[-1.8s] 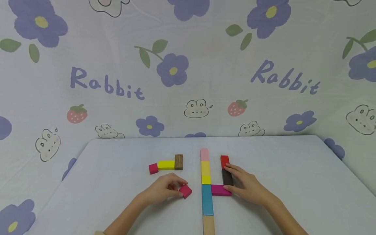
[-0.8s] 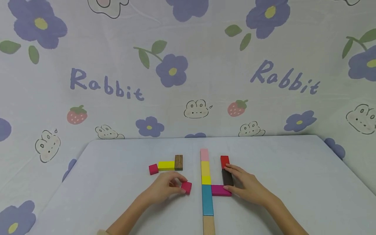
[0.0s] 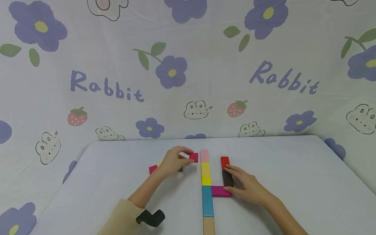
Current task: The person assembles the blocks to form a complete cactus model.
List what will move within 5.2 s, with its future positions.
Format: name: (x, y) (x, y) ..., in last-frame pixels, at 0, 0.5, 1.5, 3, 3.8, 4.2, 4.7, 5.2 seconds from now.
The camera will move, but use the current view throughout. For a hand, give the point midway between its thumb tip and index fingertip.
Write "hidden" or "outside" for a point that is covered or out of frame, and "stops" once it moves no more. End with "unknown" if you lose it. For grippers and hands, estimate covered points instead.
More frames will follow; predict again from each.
small crimson cube: (194, 157) (197, 146) (196, 146) (203, 146) stops
left hand: (196, 153) (200, 142) (199, 142) (203, 142) (204, 143) (204, 143) (204, 143) (198, 139)

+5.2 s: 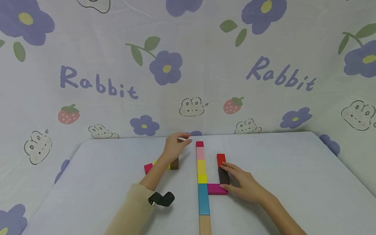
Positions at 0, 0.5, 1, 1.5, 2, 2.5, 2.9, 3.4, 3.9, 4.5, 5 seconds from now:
brown wood-grain block: (175, 164) (175, 164) (175, 164) (175, 161) (179, 160) (181, 163) (182, 165) (185, 167) (188, 170) stops
left hand: (194, 136) (184, 144) (181, 154) (181, 156) (187, 157) (186, 159) (187, 161) (191, 163) (193, 166) stops

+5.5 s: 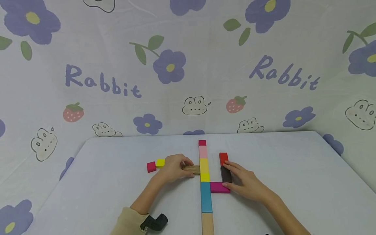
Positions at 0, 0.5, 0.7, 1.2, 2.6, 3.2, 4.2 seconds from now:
yellow rectangular block: (161, 163) (161, 163) (161, 163) (161, 163) (169, 162) (169, 163) (176, 152)
left hand: (197, 166) (194, 161) (190, 158) (176, 154) (174, 157) (173, 158) (180, 149)

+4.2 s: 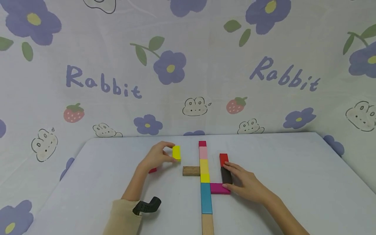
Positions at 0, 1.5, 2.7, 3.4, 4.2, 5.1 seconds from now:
yellow rectangular block: (176, 153) (183, 158) stops
left hand: (180, 150) (186, 152) (186, 154) (181, 148) (159, 152) (157, 164)

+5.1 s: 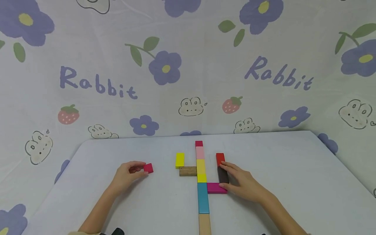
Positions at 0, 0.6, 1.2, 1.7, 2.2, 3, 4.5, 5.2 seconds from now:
small crimson cube: (148, 168) (149, 166) (157, 156) (166, 148) (174, 145) (179, 147) stops
left hand: (154, 165) (154, 161) (161, 153) (169, 145) (177, 141) (181, 143) stops

